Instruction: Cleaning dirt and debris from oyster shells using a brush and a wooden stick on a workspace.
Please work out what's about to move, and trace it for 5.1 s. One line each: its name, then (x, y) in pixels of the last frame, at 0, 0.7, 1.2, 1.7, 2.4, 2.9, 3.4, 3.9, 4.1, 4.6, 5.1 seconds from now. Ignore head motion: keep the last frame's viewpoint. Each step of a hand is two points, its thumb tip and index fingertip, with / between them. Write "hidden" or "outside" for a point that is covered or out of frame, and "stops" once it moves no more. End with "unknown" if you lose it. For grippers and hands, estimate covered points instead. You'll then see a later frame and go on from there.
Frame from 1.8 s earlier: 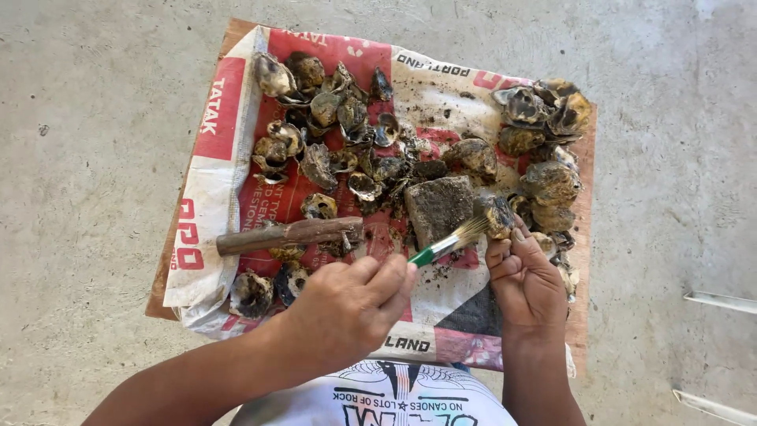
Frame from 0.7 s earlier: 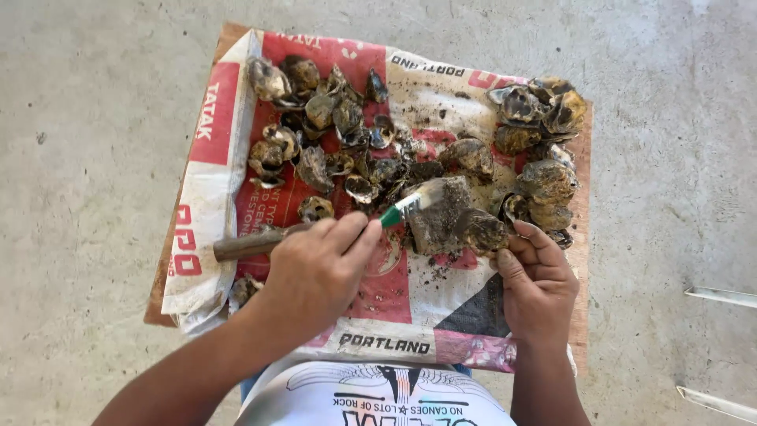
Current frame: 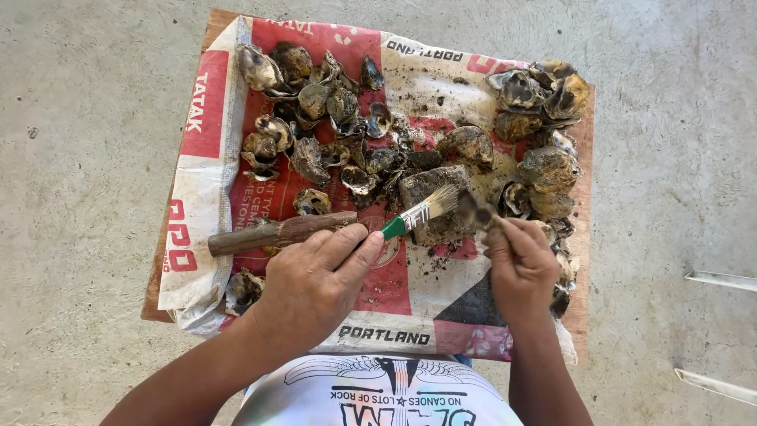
green-handled paintbrush: (395, 227) (425, 253) (380, 251) (376, 262) (389, 260) (388, 273) (368, 274) stops
wooden stick with a nail: (284, 232) (284, 232) (284, 232) (284, 232) (284, 232) (284, 232) (284, 232) (290, 227) (292, 227) (301, 236) (270, 201)
dark brown oval oyster shell: (475, 211) (467, 226) (634, 192) (613, 156) hidden hidden hidden hidden hidden hidden hidden
small dark mottled shell piece: (423, 159) (423, 159) (423, 159) (423, 159) (423, 159) (424, 159) (438, 186) (451, 213) (452, 216) (427, 132) (415, 123)
left hand: (361, 267)/(377, 234) (400, 287)/(412, 263) (362, 283)/(373, 255) (363, 289)/(375, 265) (363, 294)/(374, 264) (349, 303)/(361, 279) (352, 307)/(349, 282) (278, 249)/(279, 213) (279, 248)/(281, 214) (288, 259)/(283, 226) (255, 236)/(245, 208)
right hand: (492, 234)/(490, 222) (496, 231)/(490, 229) (679, 210)/(667, 203) (652, 160)/(644, 160) (596, 159)/(599, 154) (429, 162)/(421, 135) (463, 210)/(463, 199) (473, 231)/(468, 192) (466, 227)/(462, 196) (433, 145)/(422, 125) (383, 202)/(377, 183)

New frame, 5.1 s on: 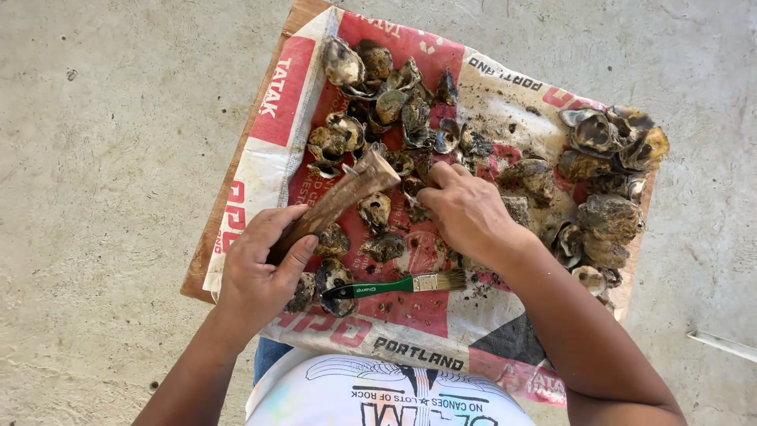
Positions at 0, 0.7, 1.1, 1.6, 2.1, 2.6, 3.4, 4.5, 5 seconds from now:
wooden stick with a nail: (332, 205) (430, 218) (430, 224) (432, 233) (441, 243) (438, 247) (441, 236) (453, 245) (460, 252)
small cupped pearly oyster shell: (416, 189) (508, 220) (530, 230) (530, 230) (530, 230) (530, 230) (530, 230) (519, 247) (520, 249)
olive-brown oyster shell: (619, 358) (619, 358) (619, 358) (606, 346) (611, 245) (604, 245) stops
gray and white oyster shell: (563, 353) (563, 353) (563, 353) (563, 353) (563, 353) (554, 345) (626, 257) stops
left hand: (313, 238)/(305, 207) (408, 254)/(406, 212) (412, 257)/(412, 218) (417, 269)/(414, 230) (422, 277)/(423, 237) (422, 279)/(422, 240) (424, 266)/(420, 230) (430, 285)/(429, 246) (441, 287)/(437, 243)
right hand: (431, 217)/(428, 197) (518, 242)/(514, 208) (541, 244)/(528, 198) (588, 347)/(600, 330) (594, 254)/(613, 230) (552, 355)/(563, 349) (531, 265)/(547, 244) (506, 260)/(541, 228) (506, 260)/(523, 238)

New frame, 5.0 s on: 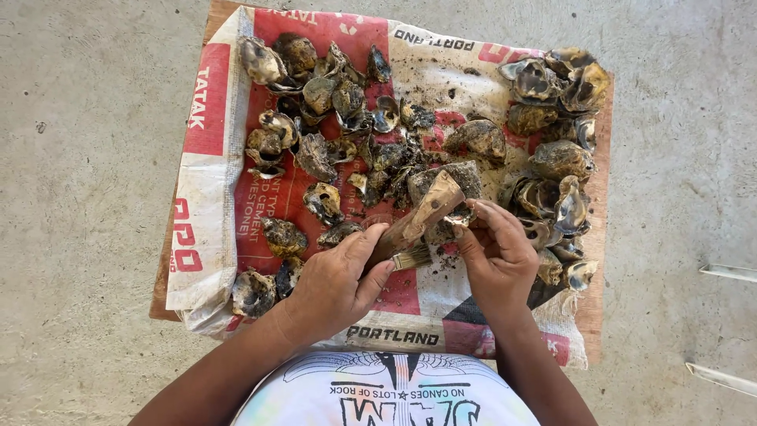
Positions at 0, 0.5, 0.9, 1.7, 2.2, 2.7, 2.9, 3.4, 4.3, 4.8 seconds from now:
wooden stick with a nail: (407, 228) (416, 230) (410, 230) (416, 233) (415, 238) (415, 237) (416, 233) (417, 231) (290, 182) (277, 185)
large rough ridged oyster shell: (477, 138) (477, 138) (477, 138) (477, 138) (477, 138) (477, 138) (477, 138) (477, 138) (477, 138) (458, 137)
left hand: (389, 266)/(380, 223) (393, 272)/(386, 224) (392, 268)/(385, 221) (395, 275)/(386, 221) (396, 273)/(391, 226) (395, 273)/(390, 223) (394, 270)/(390, 221) (397, 269)/(392, 219) (291, 220)/(265, 175) (282, 222)/(256, 181)
right hand: (459, 229)/(473, 204) (459, 230)/(472, 208) (459, 228)/(473, 204) (460, 230)/(475, 210) (461, 230)/(476, 210) (464, 230)/(477, 209) (463, 231)/(478, 210) (464, 231)/(479, 211) (454, 242)/(473, 219) (483, 144)/(467, 116)

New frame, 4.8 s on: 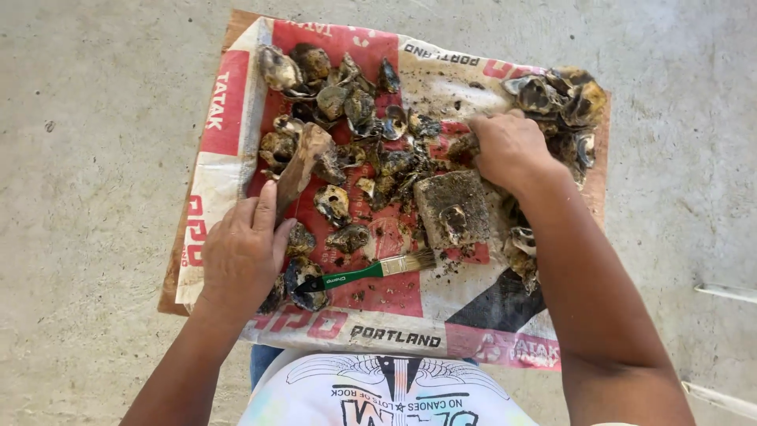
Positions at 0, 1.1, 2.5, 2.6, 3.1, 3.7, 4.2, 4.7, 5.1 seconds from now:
green-handled paintbrush: (368, 271) (368, 271) (399, 256) (399, 257) (406, 249) (412, 262) (398, 235) (415, 242) (404, 230)
small cupped pearly oyster shell: (454, 220) (454, 220) (471, 222) (469, 224) stops
large rough ridged oyster shell: (466, 146) (407, 123) stops
left hand: (292, 223)/(269, 182) (311, 236)/(284, 196) (381, 282)/(395, 247) (383, 279)/(396, 251) (387, 280)/(403, 251) (386, 294)/(409, 261) (373, 272)/(394, 232) (392, 278)/(406, 245) (390, 268)/(401, 229)
right hand: (490, 154)/(475, 126) (546, 168)/(543, 154) (479, 241)/(482, 200) (477, 243)/(477, 209) (467, 243)/(475, 209) (469, 245)/(478, 217) stops

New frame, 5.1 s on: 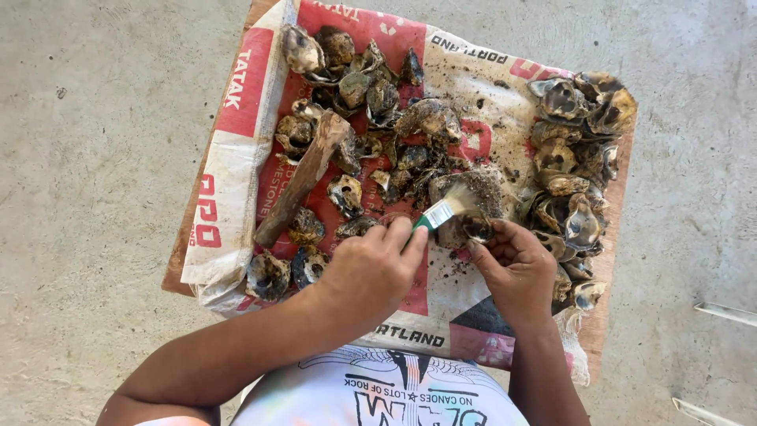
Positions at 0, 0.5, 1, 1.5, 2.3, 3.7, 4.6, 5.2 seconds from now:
green-handled paintbrush: (419, 227) (433, 252) (421, 233) (426, 251) (425, 233) (444, 234) (433, 223) (440, 241)
small cupped pearly oyster shell: (474, 226) (477, 227) (477, 227) (474, 226) (478, 226) (491, 224) (490, 223) (531, 217)
left hand: (402, 265)/(416, 226) (405, 287)/(428, 251) (400, 273)/(413, 239) (405, 284)/(408, 261) (402, 269)/(415, 239) (423, 272)/(439, 238) (405, 267)/(427, 221) (419, 265)/(431, 238)
right hand: (476, 245)/(490, 224) (480, 248)/(492, 224) (476, 248)/(494, 224) (476, 246)/(494, 223) (477, 245)/(495, 223) (485, 242)/(498, 221) (490, 242)/(504, 220) (545, 229)/(548, 202)

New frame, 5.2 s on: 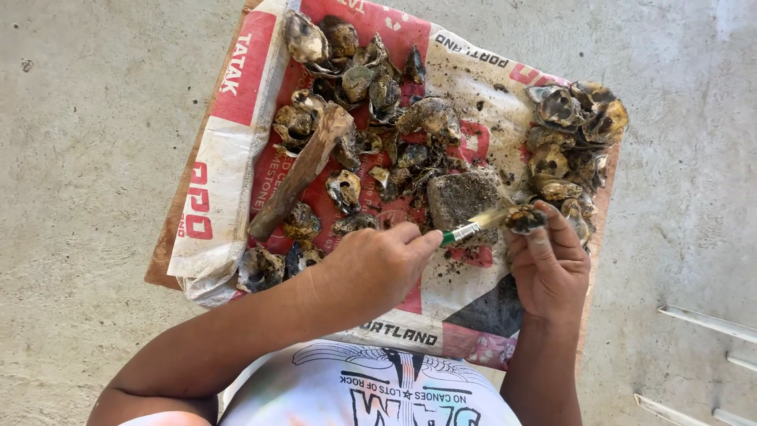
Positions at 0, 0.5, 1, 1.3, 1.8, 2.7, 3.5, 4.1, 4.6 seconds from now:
green-handled paintbrush: (445, 239) (472, 239) (485, 226) (480, 230) (487, 238) (482, 234) (478, 230) stops
left hand: (422, 263)/(434, 236) (445, 288)/(469, 244) (462, 272)/(476, 237) (466, 263)/(466, 243) (469, 276)/(479, 246) (462, 278)/(466, 252) (460, 267)/(466, 241) (455, 274)/(461, 247) (451, 274)/(462, 241)
right hand: (538, 231)/(541, 205) (559, 229)/(547, 219) (561, 233)/(552, 210) (557, 228)/(548, 204) (551, 232)/(557, 204) (550, 233)/(549, 215) (548, 230)/(546, 211) (545, 230)/(538, 214) (551, 229)/(539, 215)

